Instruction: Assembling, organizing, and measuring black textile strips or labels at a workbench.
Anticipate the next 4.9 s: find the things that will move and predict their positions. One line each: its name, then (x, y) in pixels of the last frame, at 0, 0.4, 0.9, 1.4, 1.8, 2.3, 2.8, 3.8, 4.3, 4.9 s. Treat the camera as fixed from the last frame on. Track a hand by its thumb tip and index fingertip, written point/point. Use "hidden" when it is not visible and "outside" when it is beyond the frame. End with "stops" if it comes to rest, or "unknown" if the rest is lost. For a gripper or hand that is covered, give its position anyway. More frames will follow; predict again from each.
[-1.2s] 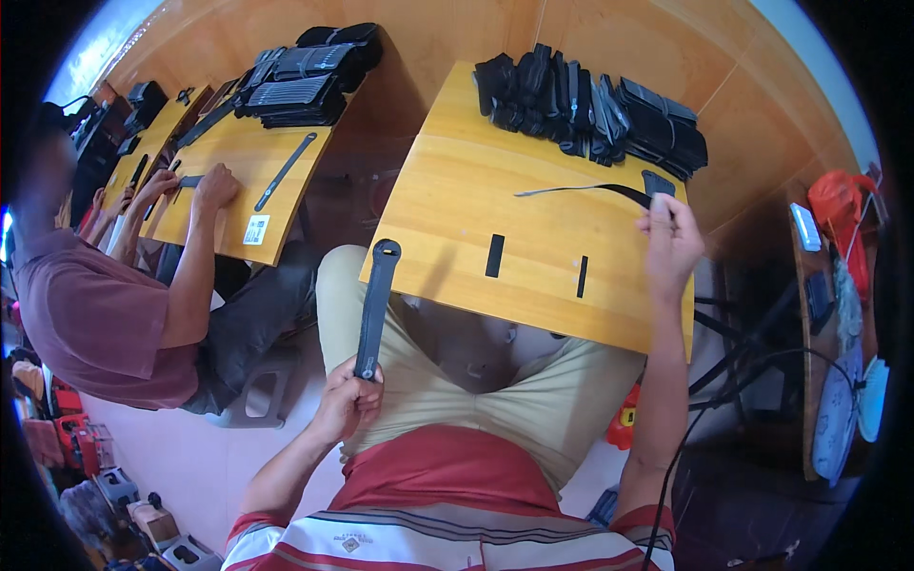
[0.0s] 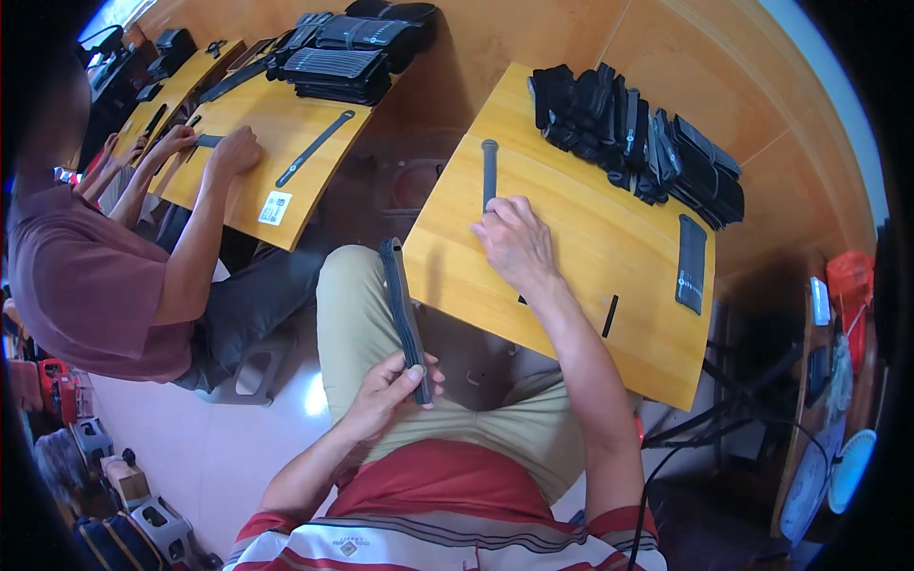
stack of black textile strips: (404, 323) (397, 323) (404, 315) (396, 300) (402, 310) (418, 317) (420, 318) (418, 321) (406, 322) (419, 325)
single narrow black strip with logo: (490, 186) (487, 166) (484, 154) stops
left hand: (415, 368)/(431, 358) (413, 373)/(429, 361) (424, 365)/(436, 351) (434, 358)/(440, 334) (438, 378)/(443, 343) (442, 386)/(447, 356) (447, 389)/(449, 362) (447, 391)/(448, 369) (451, 399)/(450, 369) (451, 411)/(459, 383)
right hand: (476, 232)/(487, 222) (466, 205)/(474, 199) (472, 192)/(477, 180) (447, 374)/(449, 354) (458, 385)/(455, 378) (461, 396)/(458, 389) (463, 396)/(459, 389) (458, 396)/(458, 389) (462, 407)/(466, 404) (461, 408)/(468, 410)

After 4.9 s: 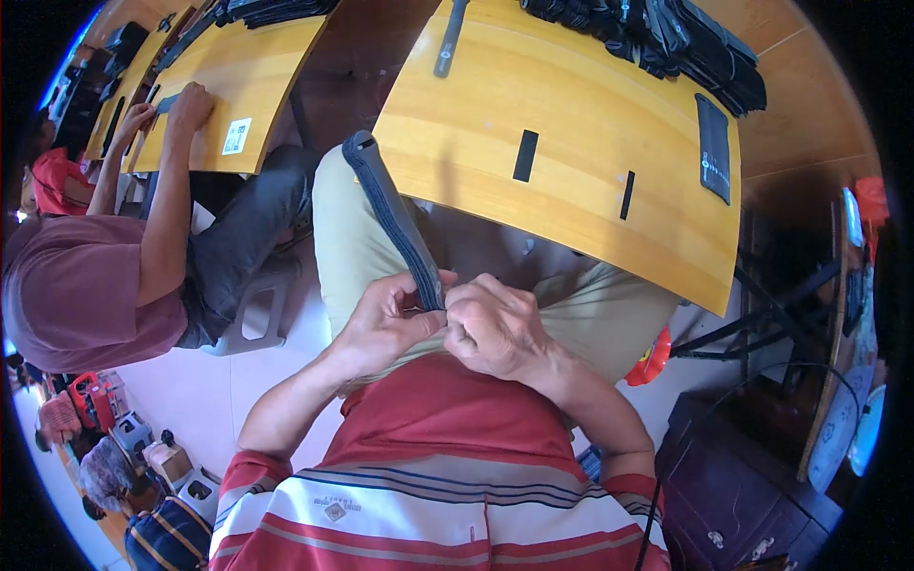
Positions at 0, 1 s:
stack of black textile strips: (396, 220) (394, 245)
left hand: (446, 318)/(453, 284) (450, 335)/(457, 302)
right hand: (457, 313)/(462, 314) (459, 336)/(457, 316)

